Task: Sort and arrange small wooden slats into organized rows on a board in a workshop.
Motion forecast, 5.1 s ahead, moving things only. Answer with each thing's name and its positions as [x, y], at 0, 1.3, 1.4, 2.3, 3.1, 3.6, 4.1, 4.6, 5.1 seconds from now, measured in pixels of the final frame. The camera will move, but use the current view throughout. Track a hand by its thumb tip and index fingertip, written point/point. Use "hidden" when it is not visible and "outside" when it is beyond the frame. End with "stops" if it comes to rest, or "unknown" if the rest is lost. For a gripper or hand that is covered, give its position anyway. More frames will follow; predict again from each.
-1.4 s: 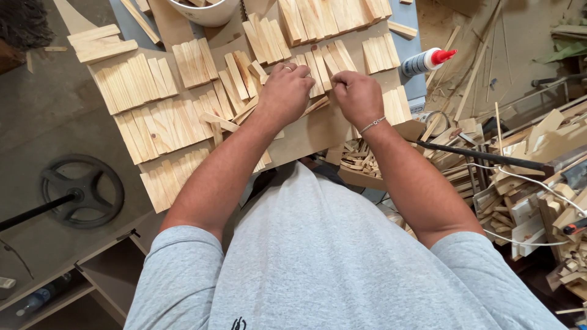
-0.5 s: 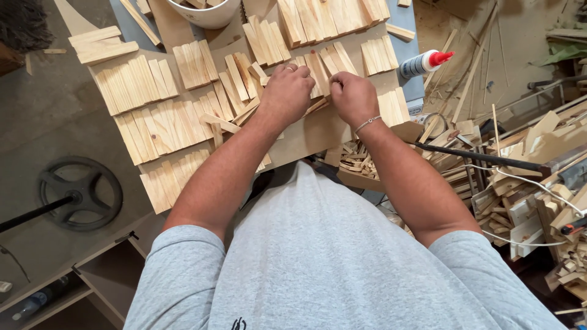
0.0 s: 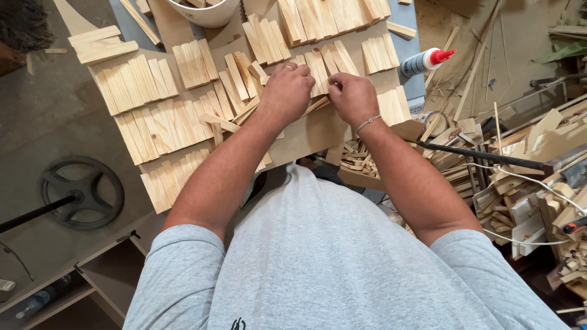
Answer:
left hand: [309, 91]/[306, 89] [225, 63]/[230, 53] [197, 84]/[205, 80] [213, 130]/[217, 127] [211, 128]/[215, 125] [208, 135]/[213, 131] [212, 137]/[216, 134] [208, 136]/[212, 133] [255, 120]/[245, 113]
right hand: [330, 85]/[329, 82] [380, 80]/[377, 82] [389, 90]/[385, 95] [342, 76]/[355, 70] [341, 93]/[344, 88] [342, 90]/[342, 84] [342, 87]/[336, 85] [343, 88]/[340, 82] [299, 150]/[297, 144]

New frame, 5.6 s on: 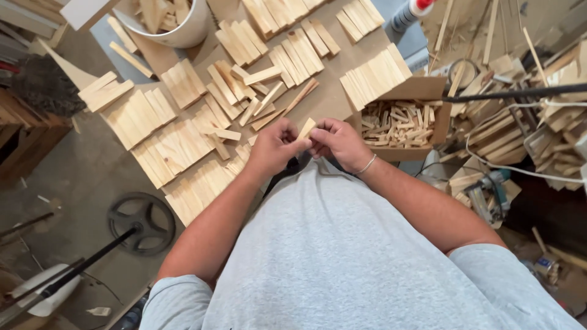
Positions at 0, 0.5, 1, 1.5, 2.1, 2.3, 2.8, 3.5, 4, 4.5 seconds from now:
plain pale wooden slat: [305, 129] [321, 122] [339, 112] [328, 103] [340, 114] [332, 121] [340, 110] [343, 101] [347, 97] [341, 102]
wooden slat with dark knot: hidden [342, 142] [359, 129] [349, 123] [362, 148] [356, 155] [380, 128] [403, 126] [405, 131] [404, 111]
left hand: [307, 142]/[295, 137] [322, 126]/[316, 127] [340, 105]/[335, 93] [311, 127]/[305, 128] [305, 139]/[308, 137] [329, 140]/[328, 129] [347, 114]/[337, 109] [358, 119]/[352, 98] [366, 114]/[356, 96] [361, 118]/[355, 100]
right hand: [311, 131]/[311, 133] [340, 136]/[344, 137] [353, 130]/[351, 131] [340, 126]/[350, 109] [354, 126]/[345, 138] [348, 128]/[338, 144] [373, 125]/[375, 136] [391, 128]/[390, 134] [401, 125]/[389, 128] [402, 107]/[399, 108]

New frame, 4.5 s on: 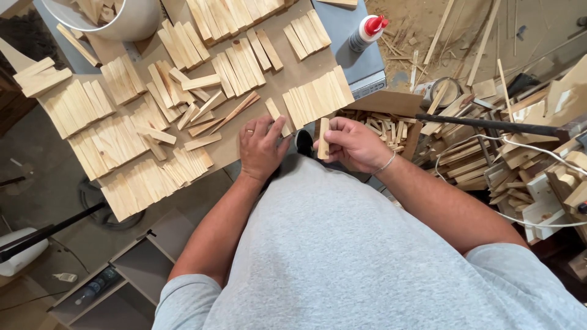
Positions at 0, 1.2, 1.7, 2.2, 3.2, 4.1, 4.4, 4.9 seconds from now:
plain pale wooden slat: [278, 116] [253, 120] stops
wooden slat with dark knot: [324, 138] [228, 150] [225, 168] [220, 154] [222, 148] stops
pale wooden slat: [203, 142] [203, 142] [221, 140] [242, 138] [285, 117] [288, 105] [288, 106] [290, 113]
pale wooden slat: [207, 105] [207, 105] [207, 105] [207, 105] [207, 105] [207, 105] [207, 105] [223, 93]
left hand: [291, 136]/[283, 119] [244, 157]/[241, 156] [229, 165]/[236, 173] [240, 166]/[236, 167] [296, 136]/[288, 120] [303, 127]/[296, 112] [304, 131]/[292, 112] [216, 105]/[210, 97]
right hand: [324, 134]/[323, 134] [230, 153]/[237, 146] [186, 151]/[182, 147] [237, 138]/[230, 125] [306, 135]/[297, 138] [316, 133]/[313, 135] [316, 134]/[315, 137] [288, 145]/[286, 148]

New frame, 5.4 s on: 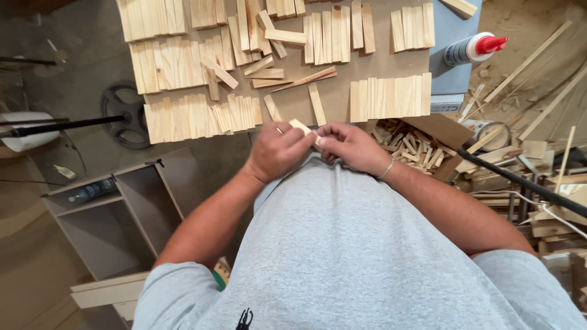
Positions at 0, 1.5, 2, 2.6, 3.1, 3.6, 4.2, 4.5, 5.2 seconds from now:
plain pale wooden slat: [316, 104] [295, 112] [290, 107] stops
pale wooden slat: [305, 131] [288, 104] [286, 101] stops
long reddish wooden strip: [305, 80] [305, 80] [295, 85] [359, 43] outside outside hidden hidden hidden
tan wooden slat: [271, 82] [271, 82] [271, 82] [271, 82] [271, 82] [271, 82] [271, 82] [265, 82] [239, 105]
pale wooden slat: [267, 73] [267, 73] [267, 73] [267, 73] [267, 73] [267, 73] [267, 73] [262, 73] [231, 111]
left hand: [311, 142]/[317, 137] [293, 134]/[287, 119] [284, 129]/[281, 120] [284, 135]/[277, 125] [291, 131]/[283, 121] [287, 128]/[285, 118] [290, 122]/[282, 116] [268, 126]/[260, 120] [245, 112]/[244, 122]
right hand: [319, 142]/[316, 134] [300, 129]/[299, 122] [309, 82]/[308, 80] [349, 60]/[347, 49] outside outside outside [273, 84]/[280, 71] [238, 115]/[248, 107]

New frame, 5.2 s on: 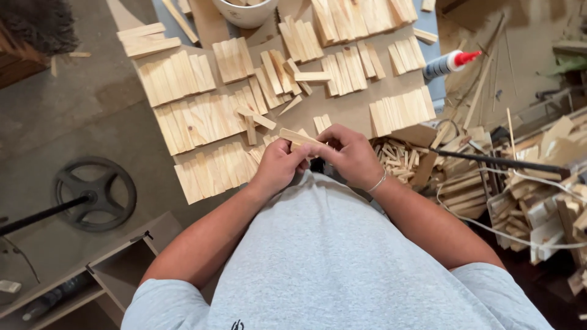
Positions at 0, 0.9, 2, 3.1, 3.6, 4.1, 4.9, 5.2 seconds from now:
tan wooden slat: [303, 139] [336, 131] [330, 132] stops
pale wooden slat: [295, 147] [290, 141] [297, 151] [371, 126] [372, 119] [372, 119] [367, 117] [351, 122]
left hand: [310, 144]/[307, 155] [289, 141]/[286, 134] [290, 159]/[297, 146] [357, 150]/[365, 136] [356, 147]/[362, 132] [359, 152]/[364, 138] [288, 144]/[286, 146] [317, 161]/[314, 149]
right hand: [309, 147]/[314, 139] [343, 135]/[344, 135] [332, 142]/[327, 137] [368, 143]/[368, 143] [372, 144]/[376, 142] [372, 147]/[375, 145] [370, 134]/[376, 135] [356, 139]/[362, 139]

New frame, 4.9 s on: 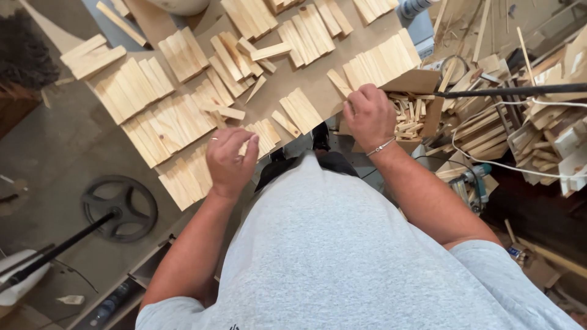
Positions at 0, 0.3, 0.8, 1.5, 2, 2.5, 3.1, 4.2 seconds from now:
wooden slat with dark knot: [285, 124] [285, 124] [277, 117] [271, 116] [275, 124] stops
pale wooden slat: [339, 84] [325, 94] [315, 105] [311, 107] stops
pale wooden slat: [225, 111] [225, 111] [225, 111] [225, 111] [225, 111] [229, 118] [298, 98] [326, 116]
tan wooden slat: [218, 122] [218, 122] [218, 122] [218, 122] [219, 121] [221, 121] [239, 147] [319, 146]
left hand: [256, 136]/[254, 138] [294, 145]/[286, 133] [299, 142]/[289, 136] [292, 143]/[285, 136] [251, 134]/[238, 124] [230, 126]/[212, 117] [231, 147]/[230, 131] [319, 149]/[319, 148]
right hand: [347, 102]/[353, 102] [334, 111]/[340, 109] [325, 112]/[323, 104] [323, 112]/[319, 107] [322, 109]/[321, 100] [239, 123]/[239, 114] [312, 113]/[317, 109] [330, 126]/[325, 113]

